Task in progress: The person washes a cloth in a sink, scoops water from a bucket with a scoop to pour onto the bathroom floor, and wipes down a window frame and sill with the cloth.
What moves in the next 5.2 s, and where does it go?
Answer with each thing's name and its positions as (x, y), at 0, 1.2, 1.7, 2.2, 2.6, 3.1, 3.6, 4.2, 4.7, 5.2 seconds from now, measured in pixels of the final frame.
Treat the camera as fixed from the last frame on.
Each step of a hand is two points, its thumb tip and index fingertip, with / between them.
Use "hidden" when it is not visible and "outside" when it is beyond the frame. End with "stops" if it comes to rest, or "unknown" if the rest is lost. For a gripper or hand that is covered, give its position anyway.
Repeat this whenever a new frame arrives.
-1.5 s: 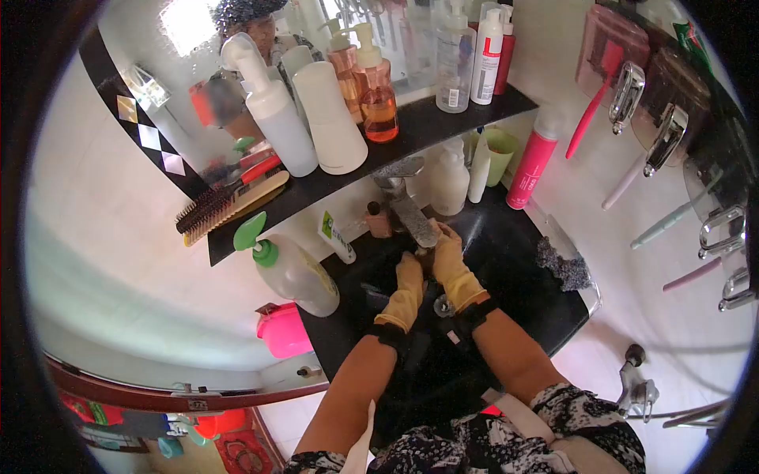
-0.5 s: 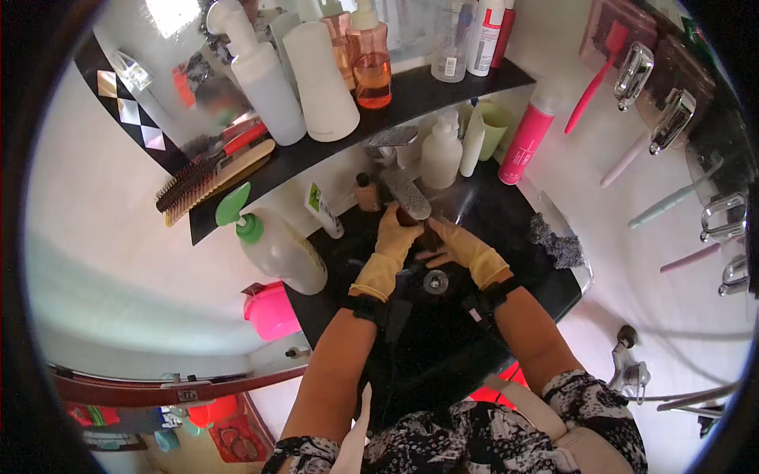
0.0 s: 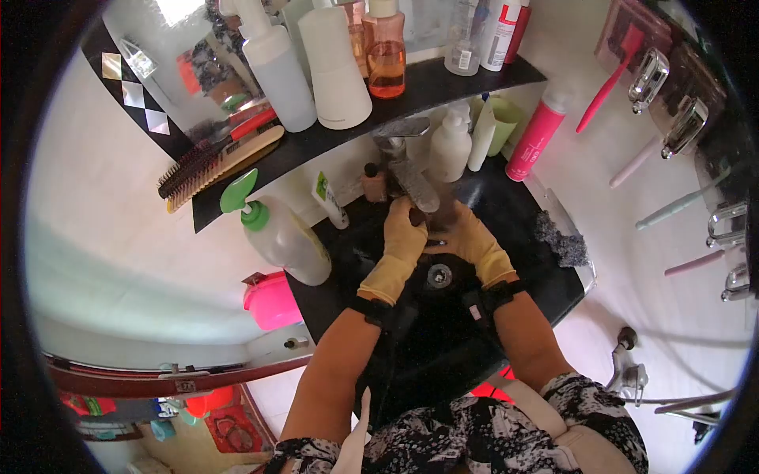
brown cloth: (436, 217) (441, 224) (413, 228) (424, 222) (433, 232) (460, 271) (455, 260) (439, 206) (435, 243) (290, 450)
left hand: (420, 213)/(418, 198) (432, 204)/(422, 197) (420, 229)/(413, 217) (406, 208)/(412, 217) (415, 220)/(424, 222) (445, 252)/(446, 268) (436, 266)/(432, 236) (434, 149)/(426, 111) (441, 188)/(425, 158) (254, 429)/(254, 408)
right hand: (459, 200)/(435, 199) (457, 208)/(443, 205) (421, 206)/(421, 195) (443, 179)/(430, 194) (444, 186)/(439, 209) (468, 220)/(470, 249) (497, 237)/(479, 244) (571, 264)/(574, 237) (528, 254)/(524, 235) (429, 295)/(431, 276)

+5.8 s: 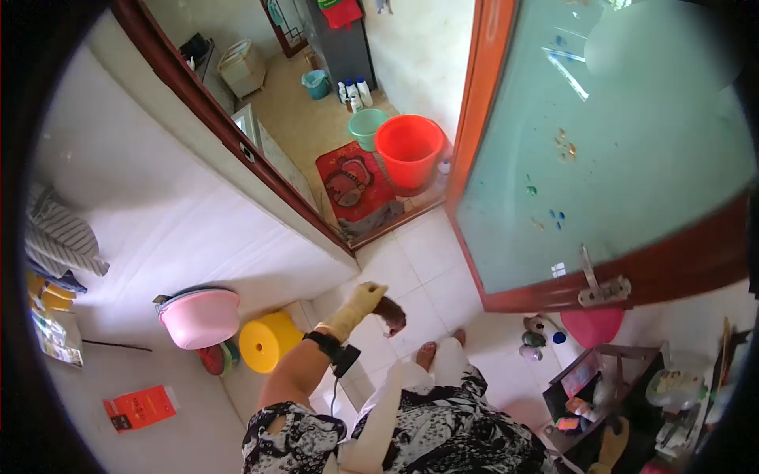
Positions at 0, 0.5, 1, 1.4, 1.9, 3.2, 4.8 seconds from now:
brown cloth: (389, 313) (304, 338) (293, 345) (291, 307) (353, 397) outside outside
gray mesh scouring cloth: hidden hidden (395, 152) (216, 120) hidden hidden hidden
left hand: (386, 287)/(381, 288) (295, 338)/(293, 331) (284, 343)/(285, 343) (272, 301)/(274, 303) (345, 412)/(335, 396) outside outside
right hand: (610, 428)/(618, 417) (518, 296)/(521, 290) (394, 150)/(398, 152) (232, 108)/(237, 111) (332, 228)/(334, 229) outside outside

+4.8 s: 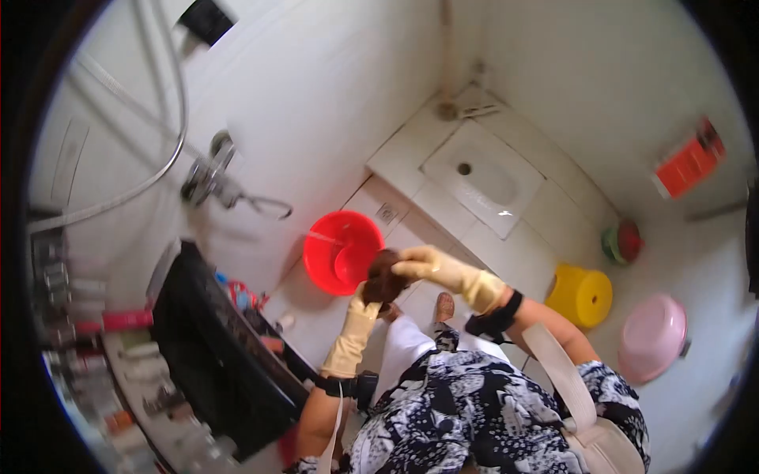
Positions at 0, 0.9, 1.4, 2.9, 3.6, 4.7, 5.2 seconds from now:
brown cloth: (383, 277) (326, 352) (352, 357) (311, 308) (297, 261) (261, 246) (259, 272)
red plastic water scoop: (352, 263) (309, 261) (321, 261) (343, 216) (526, 181) (533, 170) (515, 157)
left hand: (381, 293)/(376, 280) (330, 356)/(326, 356) (355, 361)/(353, 363) (315, 321)/(310, 312) (304, 260)/(304, 258) (252, 250)/(252, 249) (254, 274)/(252, 271)
right hand: (398, 268)/(390, 269) (316, 245)/(315, 243) (337, 235)/(338, 231) (369, 257)/(365, 239) (519, 189)/(521, 193) (530, 174)/(533, 178) (502, 153)/(507, 159)

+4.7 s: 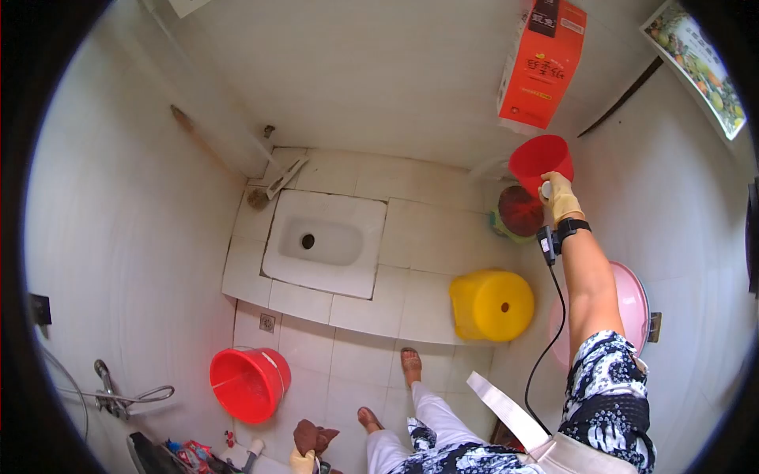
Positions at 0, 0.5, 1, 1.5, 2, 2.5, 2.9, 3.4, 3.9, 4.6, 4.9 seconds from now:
brown cloth: (313, 437) (333, 460) (328, 458) (355, 466) (361, 469) (368, 472) (480, 422) (556, 400) (546, 432) (550, 425) (542, 419)
red plastic water scoop: (541, 165) (513, 161) (474, 149) (439, 56) (396, 45) (288, 357) (319, 344) (310, 360) (295, 327) outside hidden
left hand: (309, 449)/(306, 446) (330, 467)/(323, 463) (329, 471)/(321, 468) outside outside outside (494, 408)/(489, 417) outside outside (558, 415)/(530, 434) (561, 420)/(535, 437)
right hand: (542, 171)/(545, 173) (498, 166)/(503, 168) (473, 158)/(474, 158) (421, 100)/(432, 78) (421, 101)/(410, 76) (337, 369)/(326, 351) (359, 350)/(331, 340) (348, 346)/(332, 335) (375, 299)/(368, 305) outside unknown

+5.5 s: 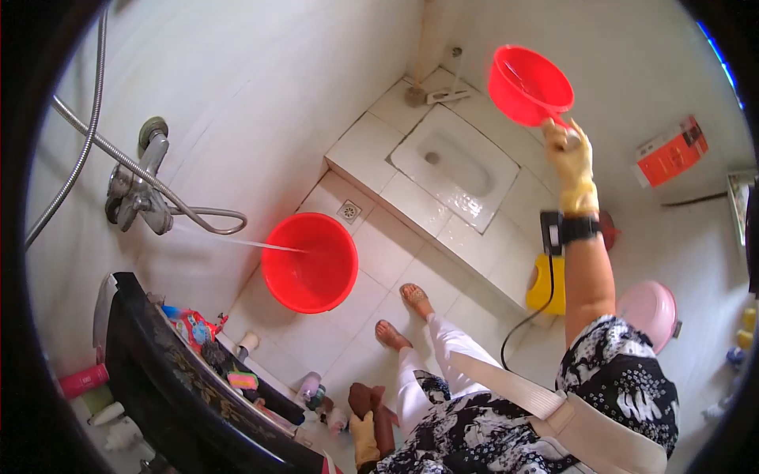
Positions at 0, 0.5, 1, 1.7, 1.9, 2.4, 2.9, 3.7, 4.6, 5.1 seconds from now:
brown cloth: (368, 404) (382, 402) (389, 413) (367, 402) (368, 405) (383, 400) (375, 409) (375, 420) (362, 410) (363, 414)
red plastic water scoop: (530, 87) (574, 277) (576, 220) (312, 259) (311, 258) (312, 269) (310, 244) (338, 50) (484, 169) (502, 152)
left hand: (369, 409)/(362, 406) (384, 412)/(375, 406) (391, 421)/(382, 416) (374, 413)/(366, 413) (372, 395)/(365, 394) (367, 386)/(361, 387) (374, 394)/(369, 393) (379, 421)/(373, 418) (366, 420)/(363, 417) (366, 422)/(361, 418)
right hand: (568, 123)/(554, 119) (579, 285)/(577, 289) (555, 247)/(574, 233) (346, 289)/(342, 267) (330, 278)/(321, 263) (333, 280)/(332, 267) (343, 254)/(343, 257) (332, 45)/(341, 49) (503, 181)/(503, 186) (495, 189)/(512, 170)

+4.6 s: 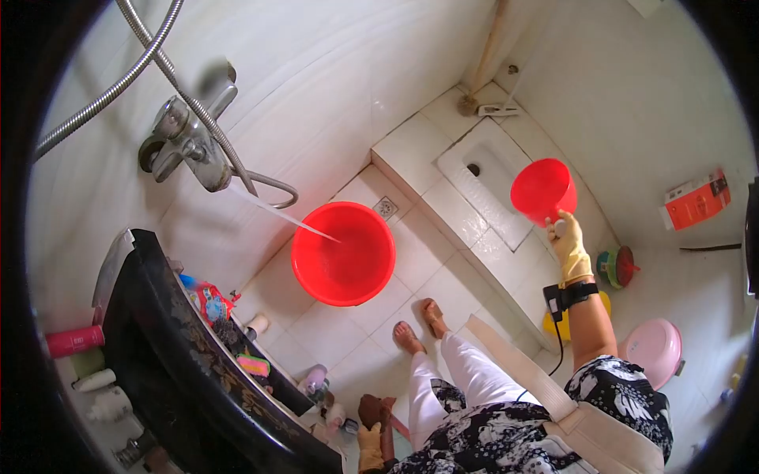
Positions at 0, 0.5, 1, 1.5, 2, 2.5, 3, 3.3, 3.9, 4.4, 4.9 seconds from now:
brown cloth: (375, 411) (376, 415) (382, 413) (393, 418) (395, 408) (381, 412) (409, 423) (398, 432) (393, 430) (381, 432) (378, 432)
red plastic water scoop: (543, 192) (558, 180) (375, 224) (348, 253) (344, 264) (501, 309) (570, 375) (567, 349) (582, 383) (574, 389) (659, 326)
left hand: (378, 422)/(373, 418) (378, 424)/(372, 419) (386, 422)/(380, 419) (389, 410)/(383, 407) (395, 418)/(389, 413) (383, 423)/(377, 414) (408, 433)/(400, 422) (397, 441)/(391, 433) (391, 440)/(385, 431) (379, 441)/(373, 433) (377, 444)/(368, 436)
right hand: (560, 207)/(557, 211) (546, 213)/(564, 198) (417, 270)/(410, 243) (365, 264)/(364, 252) (368, 270)/(367, 276) (537, 353)/(523, 342) (570, 387)/(565, 390) (564, 355)/(560, 358) (574, 413)/(570, 406) (570, 390)/(569, 392) (618, 346)/(639, 346)

